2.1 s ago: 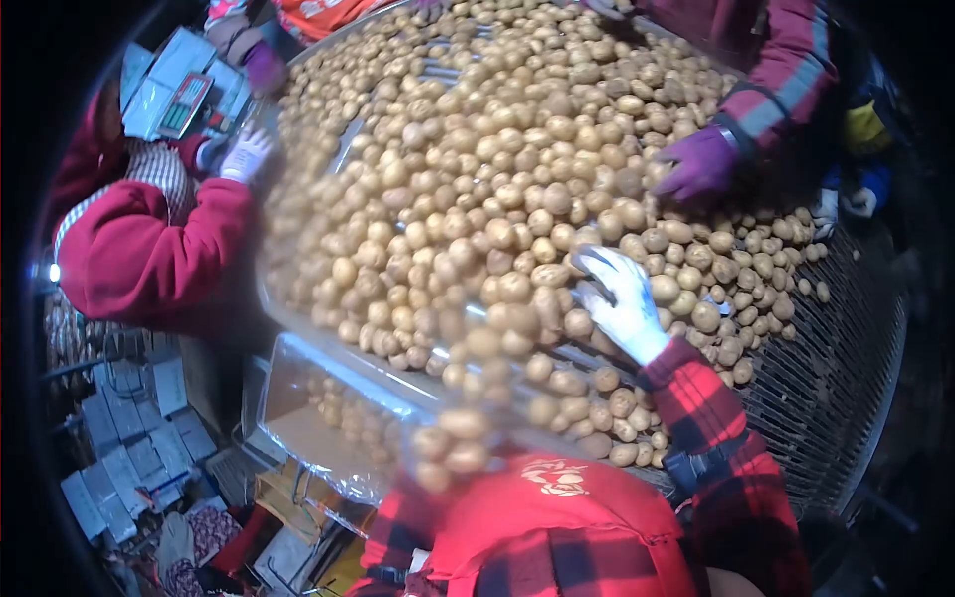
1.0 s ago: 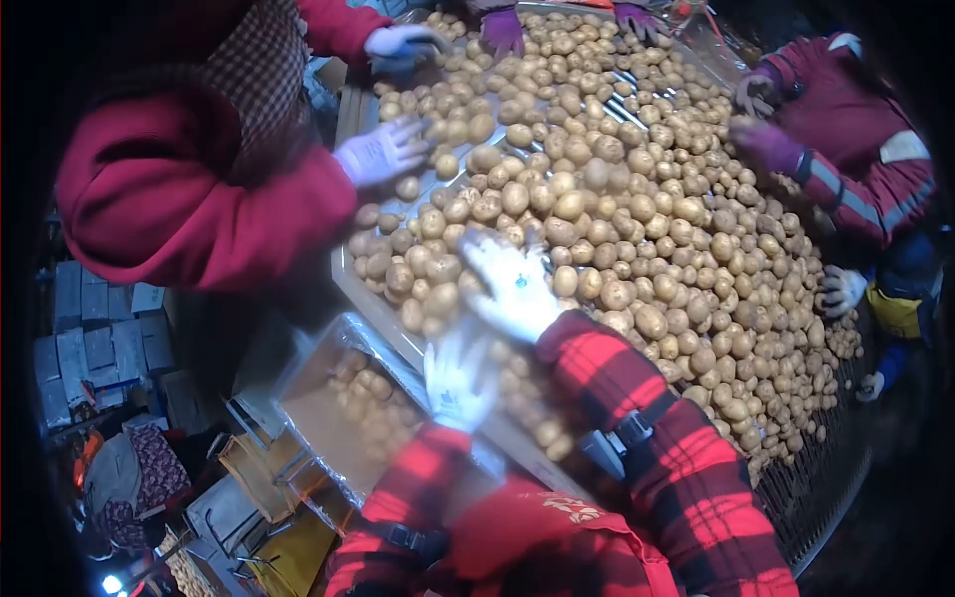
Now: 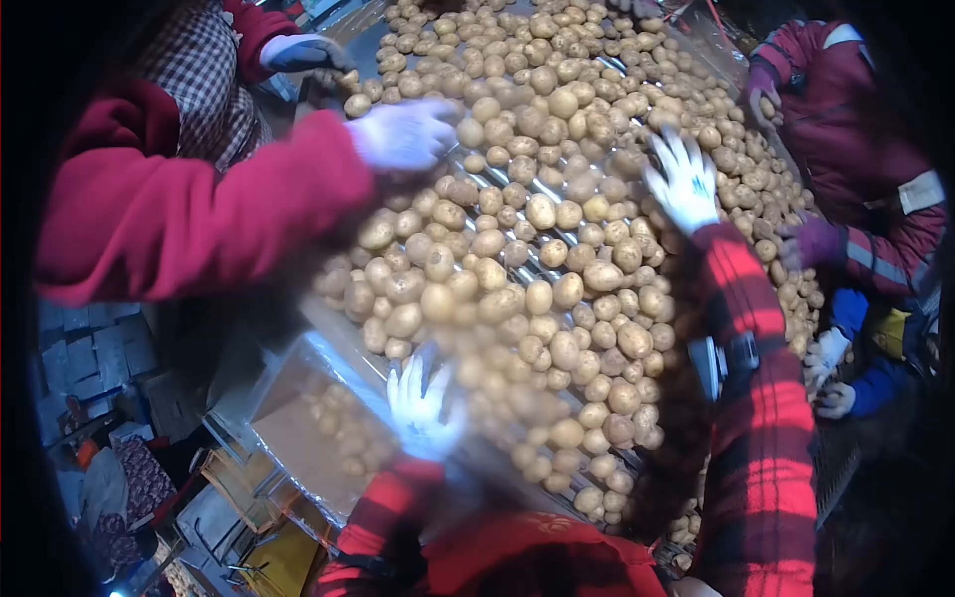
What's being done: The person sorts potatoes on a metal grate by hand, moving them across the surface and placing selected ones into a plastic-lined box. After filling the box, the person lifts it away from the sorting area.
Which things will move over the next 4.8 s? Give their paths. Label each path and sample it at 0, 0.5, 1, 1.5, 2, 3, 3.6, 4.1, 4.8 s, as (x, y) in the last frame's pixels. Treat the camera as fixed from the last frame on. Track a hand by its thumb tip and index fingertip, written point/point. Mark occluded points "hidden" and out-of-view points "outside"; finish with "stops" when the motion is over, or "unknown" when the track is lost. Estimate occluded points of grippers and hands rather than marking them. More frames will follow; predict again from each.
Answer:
pile of loose potatoes: (560, 239) (578, 235) (567, 233) (628, 241) (614, 229) (623, 266) (594, 284) (613, 285) (541, 242)
left hand: (456, 393)/(454, 360) (454, 391)/(453, 358) (454, 391)/(452, 359) (456, 389)/(452, 358) (450, 390)/(448, 359) (453, 394)/(451, 367) (367, 455)/(350, 438) (383, 458)/(375, 436) (426, 370)/(418, 341)
right hand: (649, 178)/(647, 147) (625, 226)/(624, 192) (619, 192)/(629, 154) (605, 370)/(601, 339) (658, 198)/(660, 171) (633, 335)/(633, 306) (572, 336)/(565, 313) (461, 432)/(442, 400) (572, 188)/(568, 151)

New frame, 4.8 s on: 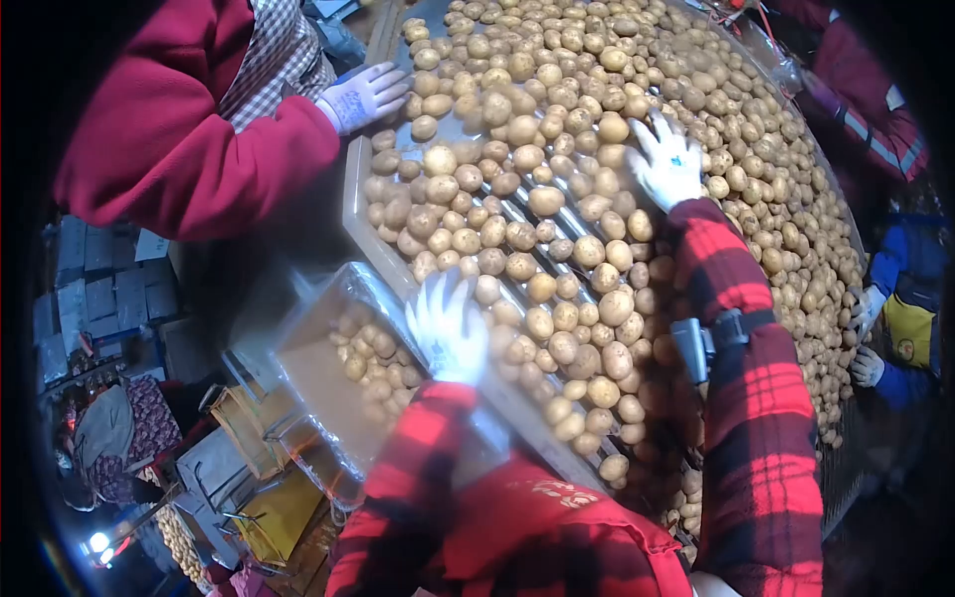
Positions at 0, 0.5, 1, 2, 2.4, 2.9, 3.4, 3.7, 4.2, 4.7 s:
pile of loose potatoes: (597, 201) (624, 228) (597, 200) (624, 219) (636, 202) (634, 220) (647, 228) (672, 213) (686, 199) (650, 198)
left hand: (475, 307)/(471, 276) (473, 307)/(472, 279) (474, 307)/(475, 283) (475, 304)/(474, 279) (476, 306)/(474, 280) (476, 304)/(472, 280) (655, 381)/(675, 359) (662, 278)/(688, 254) (590, 130)/(581, 99) (531, 287)/(545, 260)
right hand: (631, 156)/(630, 121) (613, 376)/(612, 350) (643, 243)/(640, 205) (680, 200)/(681, 169) (574, 181)/(567, 151) (691, 385)/(714, 356) (664, 381)/(705, 342) (678, 286)/(723, 246) (582, 221)/(601, 176) (762, 326)/(792, 308)

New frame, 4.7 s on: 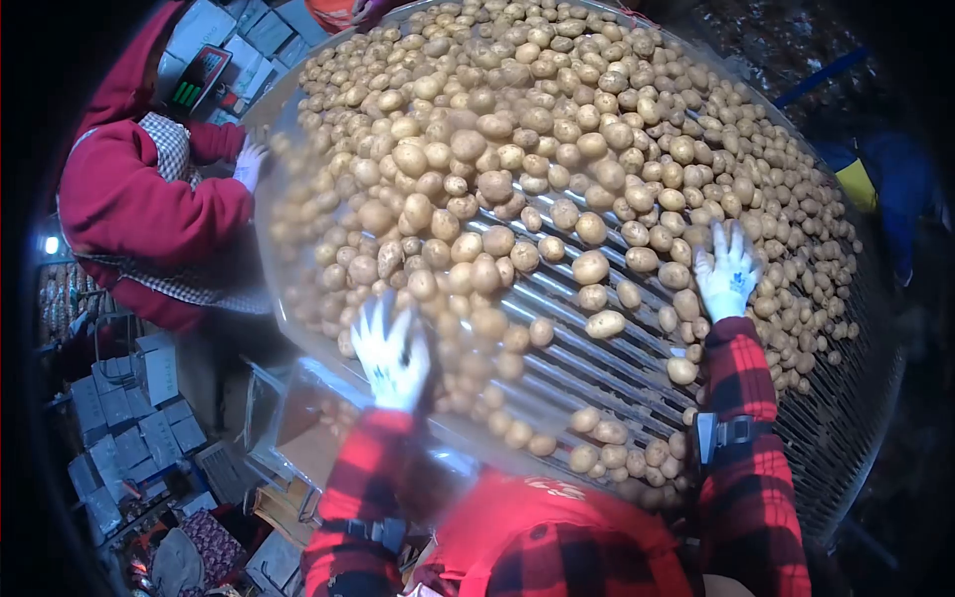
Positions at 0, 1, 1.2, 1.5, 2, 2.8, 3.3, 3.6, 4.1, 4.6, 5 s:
handful of large potatoes: hidden hidden hidden hidden hidden (467, 459) (416, 465) (361, 491) hidden hidden hidden
handful of large potatoes: hidden hidden hidden hidden hidden hidden hidden hidden hidden (538, 460) (427, 491)
pile of loose potatoes: (537, 187) (541, 215) (526, 216) (502, 197) (494, 222) (510, 214) (543, 222) (543, 222) (560, 234) (548, 235) (538, 265)
left hand: (415, 331)/(413, 305) (488, 411)/(487, 388) (488, 411)/(487, 387) (487, 414)/(484, 392) (484, 414)/(471, 385) (445, 448)/(479, 414) (431, 467)/(457, 421) (346, 473)/(374, 455) (501, 417)/(537, 395) (556, 445)/(573, 395) (415, 481)/(424, 450)
right hand: (687, 258)/(710, 225) (549, 328)/(534, 312) (506, 334)/(489, 306) (412, 184)/(390, 166) (522, 356)/(516, 339) (461, 279)/(451, 268) (470, 452)/(460, 426) (487, 481)/(479, 453) (615, 350)/(606, 311) (580, 310)/(583, 266) (628, 444)/(628, 418)

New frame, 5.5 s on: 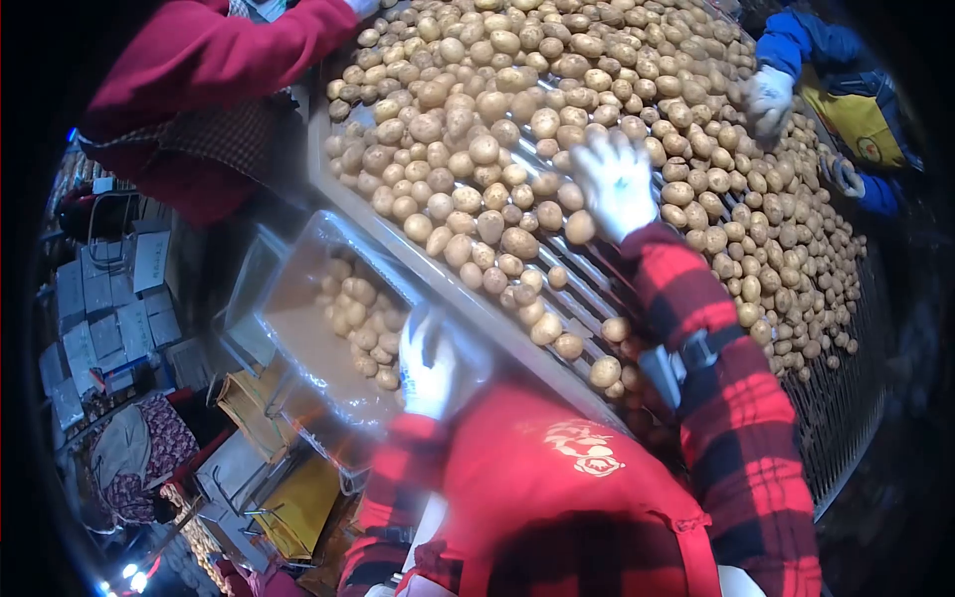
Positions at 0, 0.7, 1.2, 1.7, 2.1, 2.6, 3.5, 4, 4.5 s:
handful of small potatoes: hidden hidden hidden (513, 340) (533, 341) (573, 319) (538, 340) (641, 367) (636, 331)
pile of loose potatoes: (575, 157) (586, 150) (590, 155) (616, 143) (670, 153) (629, 164) (689, 174) (681, 184) (676, 184)
left hand: (445, 339)/(439, 314) (488, 291)/(494, 266) (508, 303)/(512, 282) (528, 328)/(533, 298) (542, 328)/(557, 305) (561, 277)/(594, 282) (537, 287)/(529, 317) (663, 357)/(678, 332) (657, 341)/(665, 320)
right hand: (586, 176)/(576, 147) (617, 237)/(608, 214) (543, 236)/(531, 222) (504, 203)/(505, 207) (638, 326)/(650, 290) (704, 301)/(746, 280) (702, 341)/(710, 315) (724, 308)/(728, 288) (702, 285)/(696, 261)

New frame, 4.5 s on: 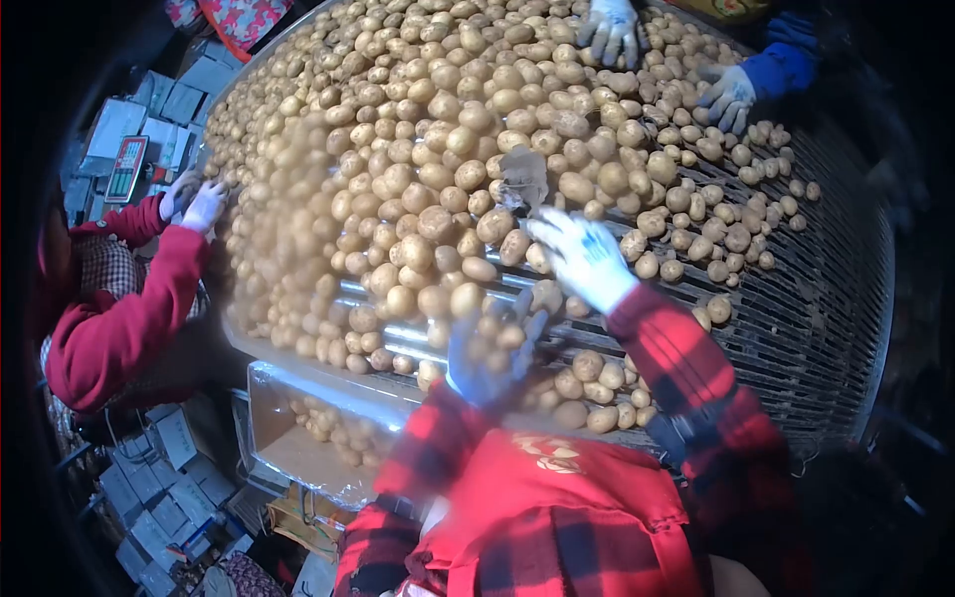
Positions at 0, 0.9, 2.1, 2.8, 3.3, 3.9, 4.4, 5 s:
handful of small potatoes: (494, 343) (478, 374) (551, 334) (540, 322) (552, 316) (559, 334) (509, 354) (291, 520)
pile of loose potatoes: (448, 187) (477, 169) (493, 167) (511, 154) (513, 149) (501, 158) (417, 179) (417, 179)
left hand: (518, 342)/(527, 312) (461, 343)/(499, 331) (555, 329)/(579, 308) (509, 287)/(549, 273) (523, 284)/(566, 280) (510, 302)/(556, 283) (481, 330)/(526, 304) (280, 521)/(277, 513)
right hand: (546, 256)/(527, 237) (539, 375)/(547, 330) (624, 256)/(623, 228) (612, 254)/(613, 233) (656, 292)/(667, 266) (684, 249)/(679, 235) (692, 288)/(674, 260) (419, 415)/(418, 380)

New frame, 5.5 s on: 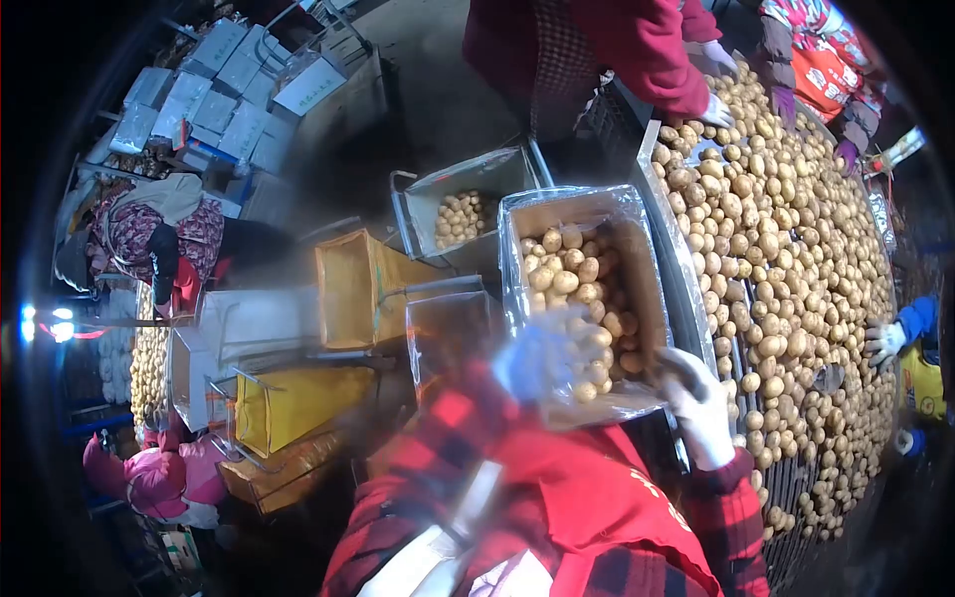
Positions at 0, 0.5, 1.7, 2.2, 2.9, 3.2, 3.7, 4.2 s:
handful of small potatoes: (567, 346) (468, 220) hidden hidden hidden hidden hidden hidden
few small potatoes: hidden hidden hidden hidden (689, 449) (721, 474) (716, 483) (740, 481)
pile of loose potatoes: (783, 276) (783, 276) (789, 333) (811, 335) (821, 361) (812, 360) (821, 384) (827, 370)
left hand: (556, 319)/(582, 310) (488, 229)/(496, 224) (780, 414)/(795, 412) (736, 417)/(752, 414) (715, 442)/(712, 440) (742, 454)/(735, 473) (732, 471)/(730, 483) (760, 468)/(753, 486)
right hand: (667, 379)/(660, 355) (665, 454)/(678, 425) (804, 443)/(814, 435) (746, 494)/(757, 485) (730, 449)/(732, 443) (740, 511)/(744, 509) (745, 527)/(756, 524) (749, 516)/(759, 510)

